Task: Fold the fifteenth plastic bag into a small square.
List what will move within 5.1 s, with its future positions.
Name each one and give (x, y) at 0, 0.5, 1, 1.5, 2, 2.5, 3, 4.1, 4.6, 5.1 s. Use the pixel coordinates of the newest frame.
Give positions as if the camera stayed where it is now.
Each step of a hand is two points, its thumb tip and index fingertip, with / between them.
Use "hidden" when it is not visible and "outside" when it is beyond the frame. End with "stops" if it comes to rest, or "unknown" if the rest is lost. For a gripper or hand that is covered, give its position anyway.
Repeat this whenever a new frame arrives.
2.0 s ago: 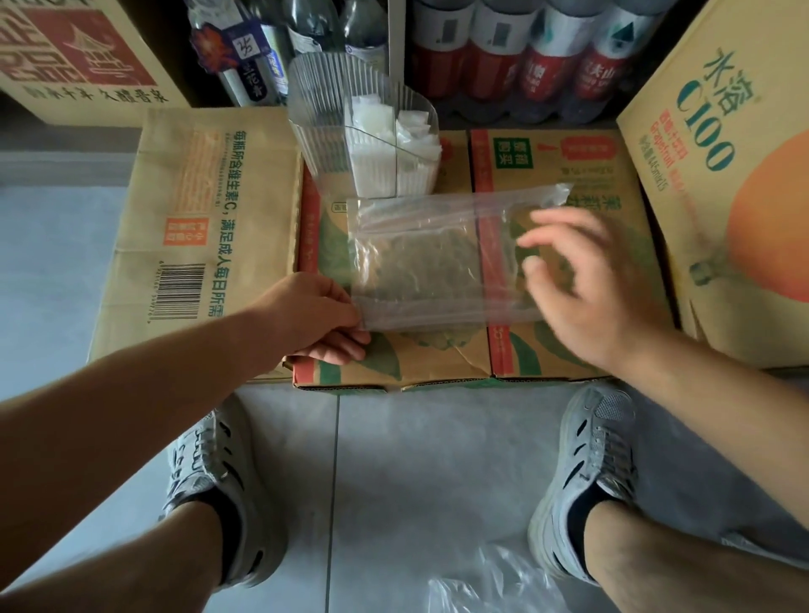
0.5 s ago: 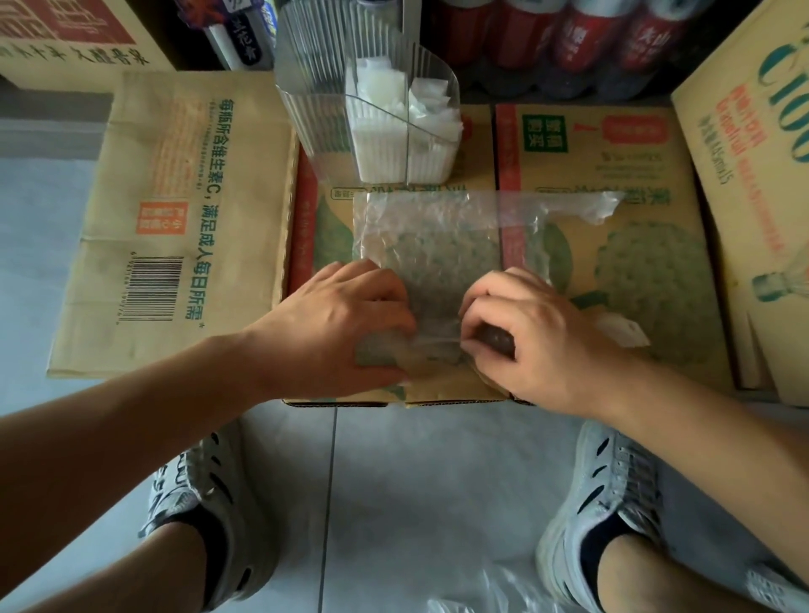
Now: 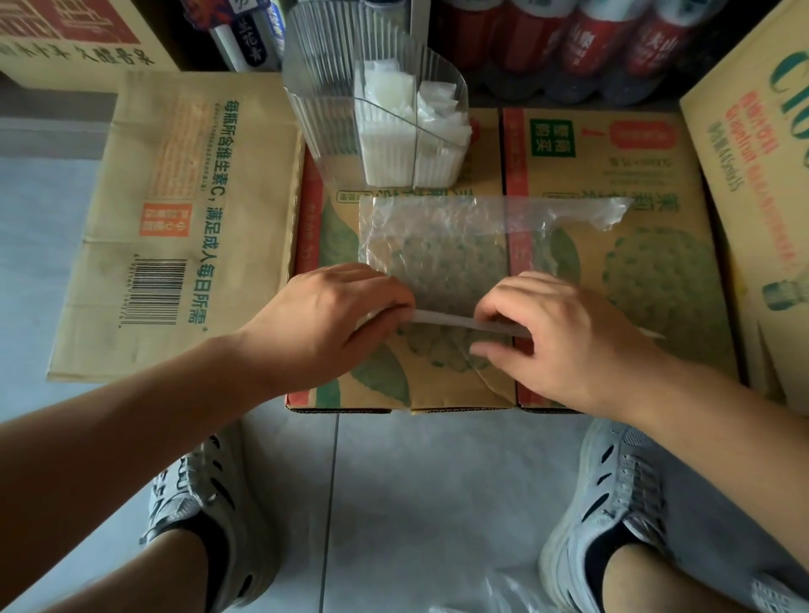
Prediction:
translucent plastic bag: (445, 263) (443, 247) (445, 232) (464, 248) (436, 265) (466, 252) (452, 250) (440, 237) (449, 232) (431, 233)
left hand: (403, 302)/(401, 305) (411, 261)/(376, 250) (400, 223)/(367, 195) (423, 270)/(443, 209) (444, 302)/(425, 215) (442, 304)/(426, 219) (419, 300)/(413, 259) (392, 215)/(370, 218) (403, 272)/(412, 217) (415, 292)/(405, 214)
right hand: (472, 353)/(480, 326) (491, 245)/(495, 249) (485, 201)/(488, 198) (468, 211)/(470, 208) (436, 275)/(434, 222) (500, 269)/(512, 229) (468, 298)/(476, 280) (464, 209)/(477, 210) (465, 212)/(482, 216) (450, 242)/(440, 207)

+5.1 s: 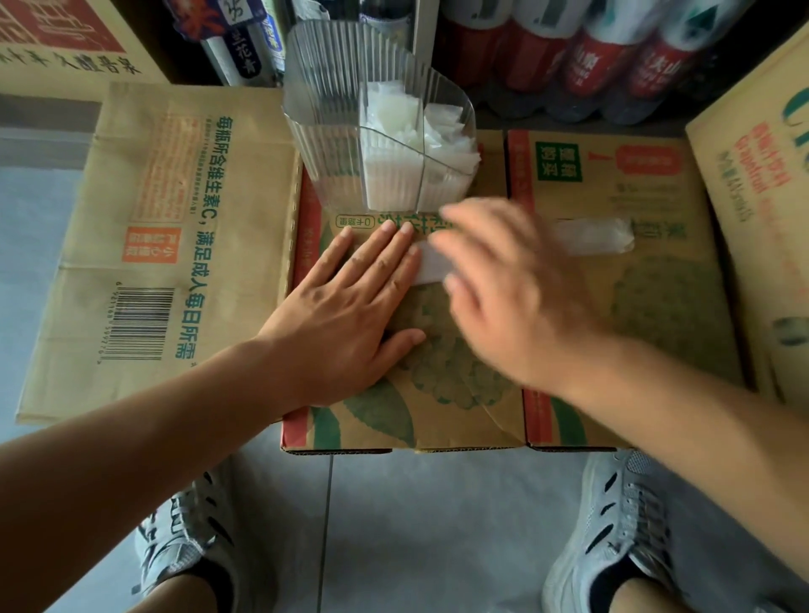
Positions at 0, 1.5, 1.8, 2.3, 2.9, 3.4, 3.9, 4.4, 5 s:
translucent plastic bag: (436, 262) (470, 254) (470, 256) (491, 261) (497, 265) (498, 284) (490, 288) (478, 291) (477, 289)
left hand: (419, 324)/(409, 240) (433, 251)/(408, 254) (413, 271)/(439, 250) (429, 263)/(475, 288) (480, 347)/(488, 311) (468, 319)/(450, 328) (468, 318)/(451, 330) (452, 318)/(428, 331) (484, 298)/(436, 253)
right hand: (457, 273)/(446, 235) (472, 312)/(469, 282) (477, 295)/(474, 267) (480, 298)/(473, 292) (516, 270)/(491, 251) (528, 245)/(526, 244) (509, 247)/(518, 233) (517, 259)/(513, 254) (511, 255)/(520, 252)

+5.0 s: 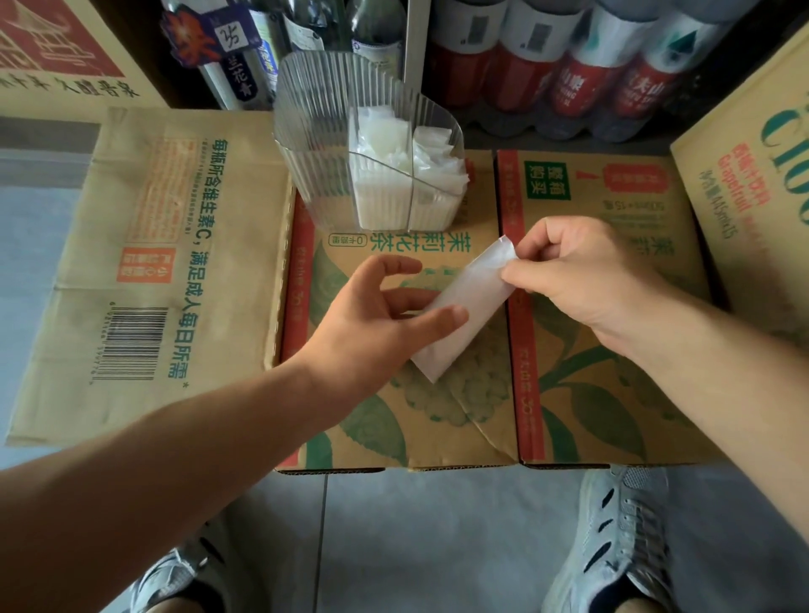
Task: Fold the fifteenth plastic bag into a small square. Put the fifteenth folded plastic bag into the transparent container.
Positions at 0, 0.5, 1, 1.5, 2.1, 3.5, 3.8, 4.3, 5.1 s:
translucent plastic bag: (468, 307) (454, 316) (473, 268) (422, 325) (457, 316) (445, 306) (444, 311) (412, 267) (418, 53)
left hand: (473, 317)/(427, 271) (436, 319)/(442, 276) (412, 316)/(415, 303) (429, 302)/(462, 306) (429, 339)/(492, 310) (435, 306)/(444, 308) (433, 304)/(435, 307) (396, 256)/(400, 263) (404, 177)/(379, 106)
right hand: (501, 273)/(510, 270) (473, 274)/(475, 254) (516, 218)/(513, 218) (438, 368)/(436, 364) (452, 292)/(458, 290) (451, 307)/(451, 307) (451, 309)/(463, 322) (455, 273)/(458, 259) (460, 71)/(423, 64)

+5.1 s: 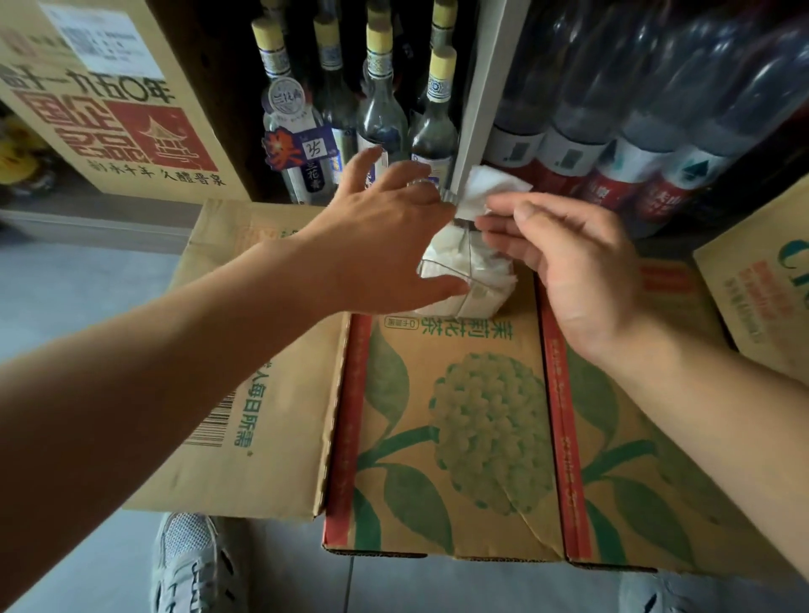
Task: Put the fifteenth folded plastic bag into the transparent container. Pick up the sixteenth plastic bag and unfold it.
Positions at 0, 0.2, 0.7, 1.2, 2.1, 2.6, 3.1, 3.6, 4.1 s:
translucent plastic bag: (487, 192) (480, 197) (460, 209) hidden hidden hidden hidden hidden hidden
left hand: (468, 285)/(442, 218) (466, 288)/(431, 243) (450, 291)/(447, 256) (428, 308)/(436, 245) (431, 308)/(437, 214) (433, 306)/(437, 220) (430, 307)/(441, 213) (528, 392)/(509, 362) outside
right hand: (521, 208)/(490, 199) (513, 213)/(483, 206) (498, 221)/(452, 215) (437, 283)/(435, 250) (408, 313)/(437, 245) (407, 324)/(431, 252) (442, 328)/(450, 244) (527, 507)/(524, 497) outside

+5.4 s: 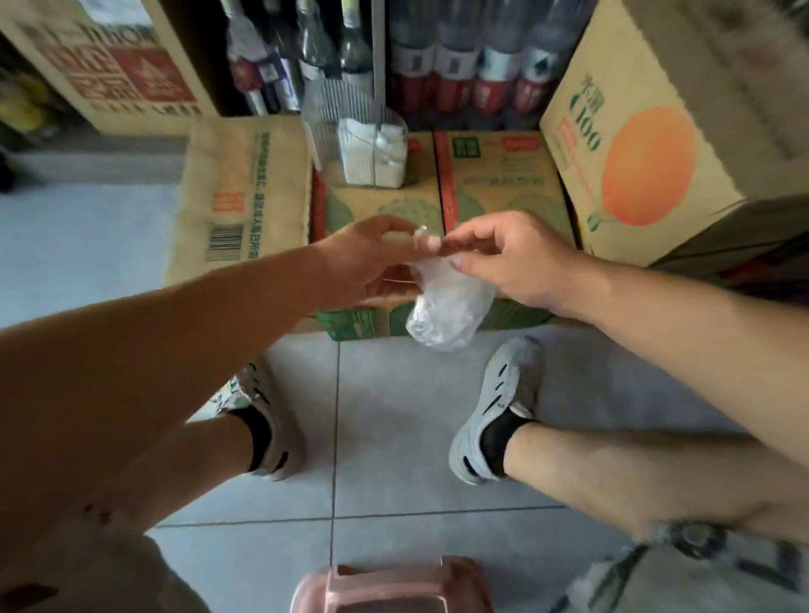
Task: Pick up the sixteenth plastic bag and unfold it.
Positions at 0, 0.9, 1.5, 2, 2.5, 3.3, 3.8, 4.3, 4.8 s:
translucent plastic bag: (447, 297) (377, 192) (373, 204) (371, 197) (386, 200) (358, 207) (352, 206) (366, 204) (379, 202)
left hand: (443, 248)/(431, 247) (347, 197)/(352, 218) (366, 171)/(368, 173) (338, 172)/(338, 173) (346, 181)/(342, 185) (336, 178)/(339, 183) (332, 175)/(335, 180) (325, 174)/(331, 184) (327, 173)/(333, 187)
right hand: (449, 262)/(439, 251) (420, 185)/(421, 182) (390, 186)/(394, 189) (408, 180)/(406, 190) (423, 162)/(418, 164) (415, 214)/(411, 212) (396, 244)/(393, 243) (471, 198)/(471, 198) (466, 188)/(468, 199)

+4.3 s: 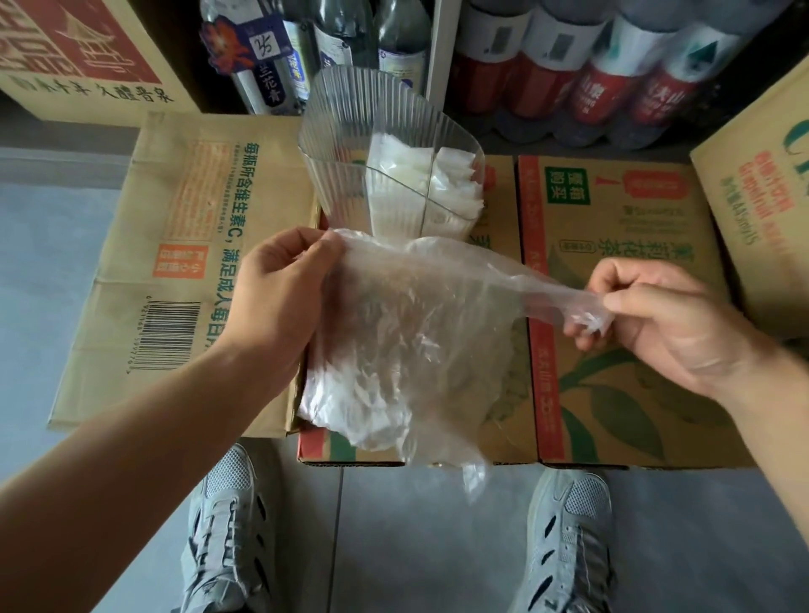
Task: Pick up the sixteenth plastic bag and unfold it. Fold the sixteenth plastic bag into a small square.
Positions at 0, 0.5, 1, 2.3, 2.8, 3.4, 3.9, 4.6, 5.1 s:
translucent plastic bag: (411, 341) (430, 346) (435, 335) (444, 330) (459, 345) (465, 371) (486, 398) (486, 384) (463, 334)
left hand: (338, 236)/(347, 258) (342, 232)/(349, 257) (355, 236)/(361, 268) (365, 387)/(363, 360) (360, 392)/(336, 375) (368, 413)/(391, 358) (380, 406)/(424, 347) (385, 403)/(434, 369) (401, 418)/(400, 330)
right hand: (597, 304)/(601, 312) (617, 319)/(591, 308) (597, 262)/(597, 258) (590, 352)/(595, 356) (609, 404)/(637, 396) (548, 329)/(542, 326) (439, 287)/(451, 296) (465, 265)/(481, 273) (468, 434)/(475, 400)

